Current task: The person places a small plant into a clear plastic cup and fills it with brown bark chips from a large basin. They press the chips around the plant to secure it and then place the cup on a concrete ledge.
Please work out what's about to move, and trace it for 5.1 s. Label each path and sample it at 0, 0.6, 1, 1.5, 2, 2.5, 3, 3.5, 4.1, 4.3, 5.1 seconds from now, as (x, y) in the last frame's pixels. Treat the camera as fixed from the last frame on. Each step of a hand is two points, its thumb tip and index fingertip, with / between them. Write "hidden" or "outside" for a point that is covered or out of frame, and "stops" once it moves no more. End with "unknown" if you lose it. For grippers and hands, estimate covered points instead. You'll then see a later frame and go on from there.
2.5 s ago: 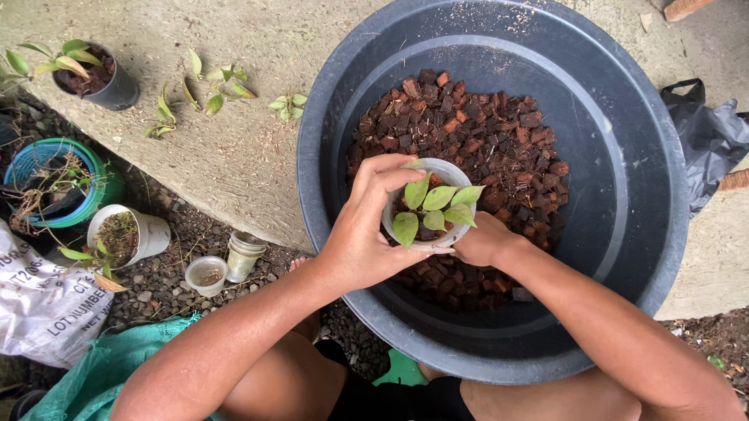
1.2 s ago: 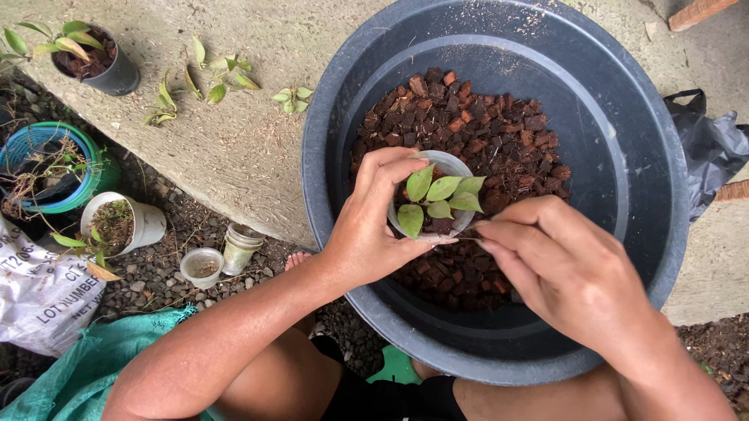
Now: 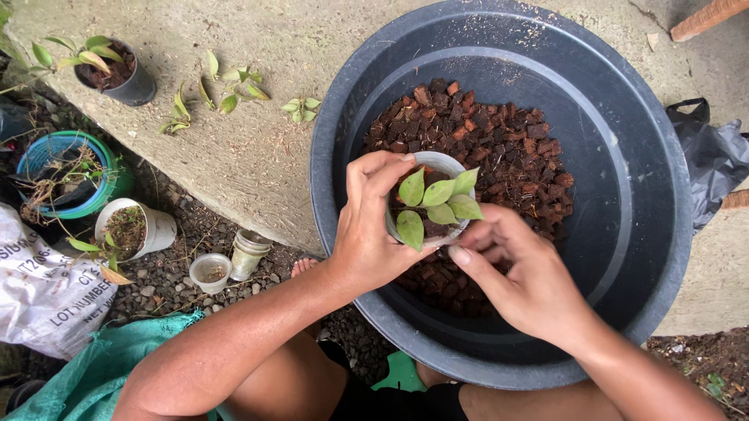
clear plastic cup with small green plant: (428, 200) (435, 214) (443, 219) (448, 246) (453, 265) (451, 258) (445, 245) (432, 226) (443, 232) (451, 247) (445, 234)
left hand: (448, 236)/(407, 158) (449, 252)/(406, 164) (449, 261)/(416, 183) (453, 282)/(431, 183) (458, 287)/(450, 215) (458, 287)/(448, 224) (455, 279)/(433, 209) (449, 260)/(412, 188) (448, 274)/(422, 185) (447, 287)/(441, 203) (446, 276)/(427, 208)
right hand: (460, 256)/(463, 228) (477, 237)/(471, 191) (484, 229)/(472, 187) (503, 226)/(490, 184) (480, 266)/(472, 248) (476, 261)/(463, 244) (500, 268)/(490, 221) (476, 254)/(484, 240) (486, 236)/(493, 247) (489, 241)/(501, 251) (475, 269)/(478, 257)

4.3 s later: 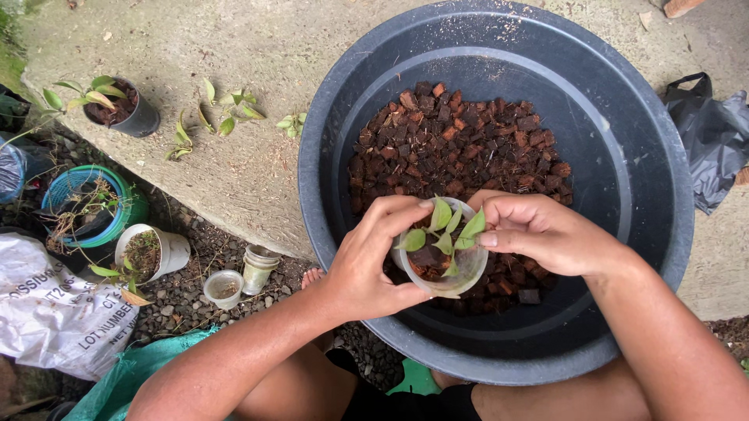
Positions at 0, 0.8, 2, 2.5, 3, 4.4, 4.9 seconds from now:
clear plastic cup with small green plant: (442, 246) (433, 233) (429, 223) (432, 224) (425, 216) (431, 219) (432, 224)
dark brown bark chip: hidden hidden hidden hidden (484, 249) (463, 250) hidden
left hand: (441, 286)/(424, 203) (439, 275)/(411, 209) (430, 263)/(408, 209) (432, 264)/(410, 207) (434, 259)/(403, 202) (435, 262)/(413, 209) (438, 262)/(414, 211)
right hand: (481, 237)/(495, 246) (462, 266)/(463, 254) (453, 243)/(454, 243) (436, 245)/(429, 227) (485, 267)/(476, 243) (482, 275)/(487, 258) (468, 292)/(461, 248)

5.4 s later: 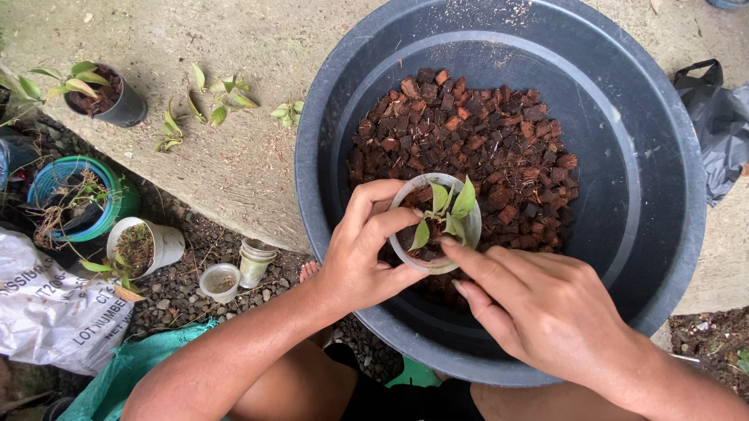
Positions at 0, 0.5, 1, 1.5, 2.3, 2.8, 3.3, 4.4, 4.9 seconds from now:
clear plastic cup with small green plant: (435, 222) (429, 220) (430, 218) (440, 245) (454, 284) (457, 286) (456, 279) (436, 230) (435, 221)
left hand: (440, 264)/(417, 214) (431, 258)/(406, 206) (429, 261)/(407, 204) (432, 285)/(425, 240) (436, 315)/(444, 287) (440, 318)/(448, 291) (440, 313)/(447, 275) (431, 268)/(418, 212) (426, 262)/(418, 194)
right hand: (466, 293)/(455, 246) (465, 229)/(461, 228) (431, 240)/(429, 221) (472, 215)/(462, 194) (489, 282)/(472, 257) (484, 268)/(468, 237) (474, 260)/(465, 234) (425, 254)/(420, 220) (435, 252)/(426, 223)

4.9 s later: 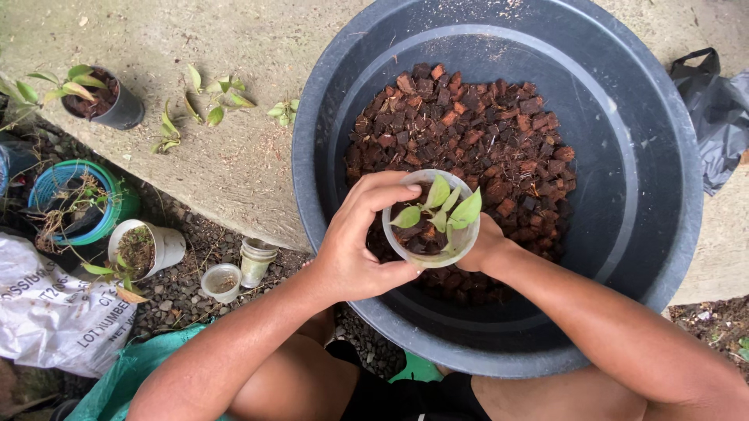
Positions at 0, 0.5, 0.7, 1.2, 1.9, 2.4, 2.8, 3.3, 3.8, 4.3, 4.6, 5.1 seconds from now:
clear plastic cup with small green plant: (431, 218) (420, 209) (412, 196) (416, 196) (421, 203) (424, 218) (427, 230) (431, 235) (430, 235) (427, 231) stops
left hand: (422, 259)/(412, 191) (422, 251)/(398, 179) (415, 237)/(388, 167) (418, 237)/(394, 165) (419, 240)/(401, 178) (421, 260)/(409, 194) (413, 272)/(418, 212) (420, 275)/(422, 214) (419, 276)/(421, 213) (413, 269)/(410, 197) stops
right hand: (433, 248)/(423, 220) (453, 239)/(449, 232) (455, 233)/(451, 217) (442, 254)/(444, 228) (436, 289)/(421, 230) (527, 223)/(512, 214) (521, 222)/(520, 206) (472, 281)/(462, 259) (469, 283)/(458, 253) (448, 246)/(444, 238) (449, 245)/(448, 239) (481, 246)/(470, 248)

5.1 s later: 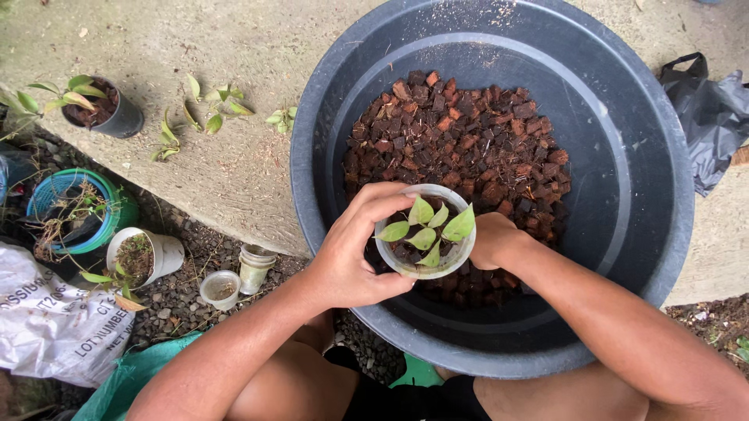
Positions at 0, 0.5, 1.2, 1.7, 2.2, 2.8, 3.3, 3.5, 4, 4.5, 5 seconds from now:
clear plastic cup with small green plant: (425, 230) (422, 226) (423, 219) (429, 230) (425, 225) (431, 232) (447, 278) (448, 281) (444, 285) (448, 287) (451, 286)
reddish brown bark chip: hidden hidden hidden hidden hidden (507, 220) (482, 269) (466, 267) hidden hidden hidden
left hand: (414, 270)/(412, 199) (414, 265)/(408, 194) (414, 258)/(408, 187) (417, 269)/(418, 196) (417, 266)/(414, 195) (418, 271)/(418, 198) (436, 312)/(445, 252) (436, 312)/(451, 245) (435, 312)/(458, 248) (430, 316)/(451, 263) (433, 322)/(439, 268)
right hand: (479, 247)/(468, 250) (474, 250)/(468, 240) (494, 201)/(496, 186) (446, 244)/(440, 237) (470, 236)/(463, 225) (512, 235)/(504, 205) (503, 271)/(504, 252) (482, 273)/(487, 255) (468, 275)/(469, 260) (465, 269)/(471, 248) (458, 266)/(451, 237)

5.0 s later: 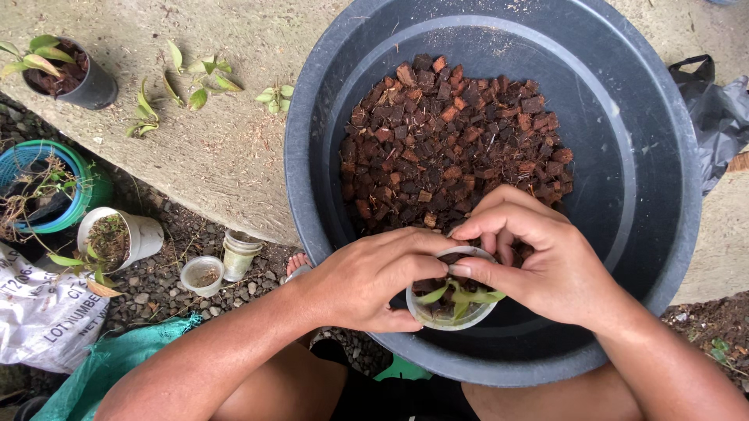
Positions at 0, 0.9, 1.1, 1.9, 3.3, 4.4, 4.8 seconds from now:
clear plastic cup with small green plant: (454, 288) (447, 211) (448, 225) (425, 215) stops
left hand: (433, 323)/(443, 269) (426, 302)/(393, 204) (383, 219)/(397, 164) (403, 213)/(414, 187) (404, 215)/(409, 182) stops
right hand: (461, 267)/(456, 236) (488, 213)/(449, 183) (488, 204)/(447, 185) (492, 167)/(452, 173) (501, 242)/(506, 212) (464, 267)/(458, 228) (469, 268)/(473, 235)

